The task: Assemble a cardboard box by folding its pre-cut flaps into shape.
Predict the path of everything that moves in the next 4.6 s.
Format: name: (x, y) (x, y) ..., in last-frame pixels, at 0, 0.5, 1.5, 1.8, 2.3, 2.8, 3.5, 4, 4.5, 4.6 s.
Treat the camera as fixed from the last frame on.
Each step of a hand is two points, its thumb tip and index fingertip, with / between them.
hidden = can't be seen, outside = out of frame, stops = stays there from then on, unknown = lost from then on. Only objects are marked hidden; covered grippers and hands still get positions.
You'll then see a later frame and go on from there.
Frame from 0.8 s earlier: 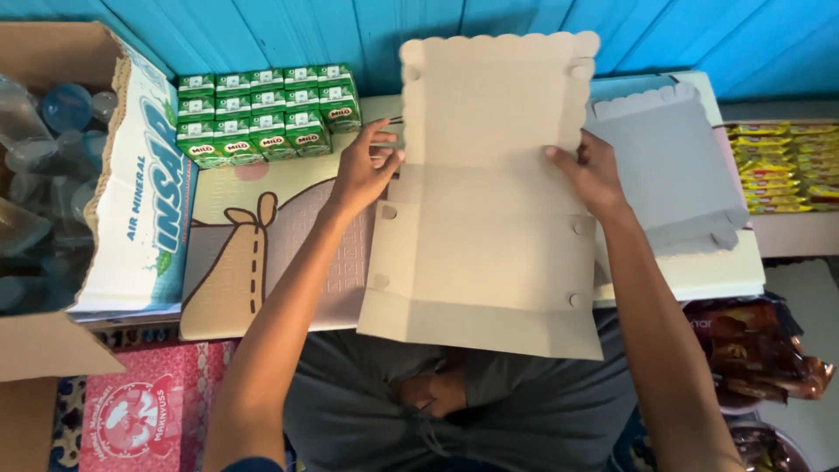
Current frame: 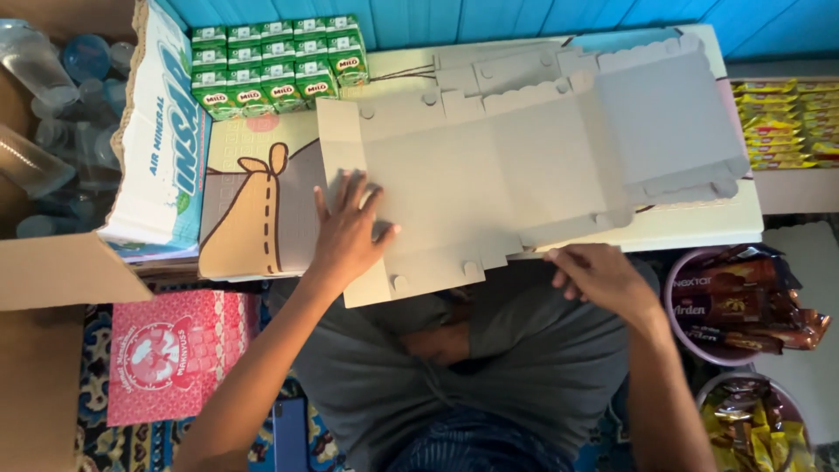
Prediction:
pre-cut cardboard box blank with pink patterned outside: (472, 184) (462, 189) (459, 183) (465, 180) (476, 180) (475, 180) (485, 171) (505, 181) stops
left hand: (396, 229)/(381, 193) (357, 219)/(327, 201) (356, 192)/(355, 194) (367, 182)/(365, 186) (410, 169)/(414, 173) (402, 176)/(414, 178) (424, 192)/(432, 170) (517, 239)/(459, 177) (591, 249)/(518, 181) (590, 249)/(520, 182)
right hand: (552, 252)/(550, 270) (473, 157)/(482, 121) (460, 170)/(460, 129) (464, 170)/(461, 128) (459, 178)/(458, 135) (466, 164)/(450, 125) (467, 172)/(464, 137) (464, 192)/(466, 152) (469, 197)/(471, 158) (468, 198)/(470, 159)

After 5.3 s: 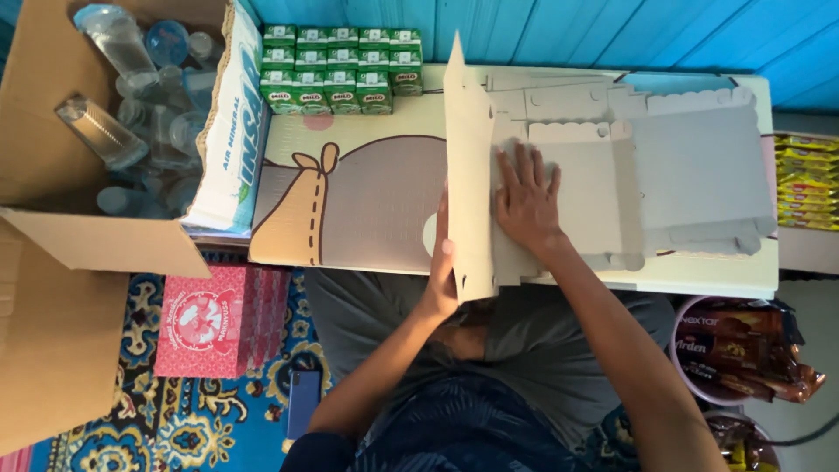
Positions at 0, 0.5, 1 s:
left hand: (452, 242)/(451, 189) (485, 243)/(465, 174) (545, 249)/(508, 181)
right hand: (500, 191)/(496, 151) (485, 180)/(484, 142) (488, 184)/(487, 148)

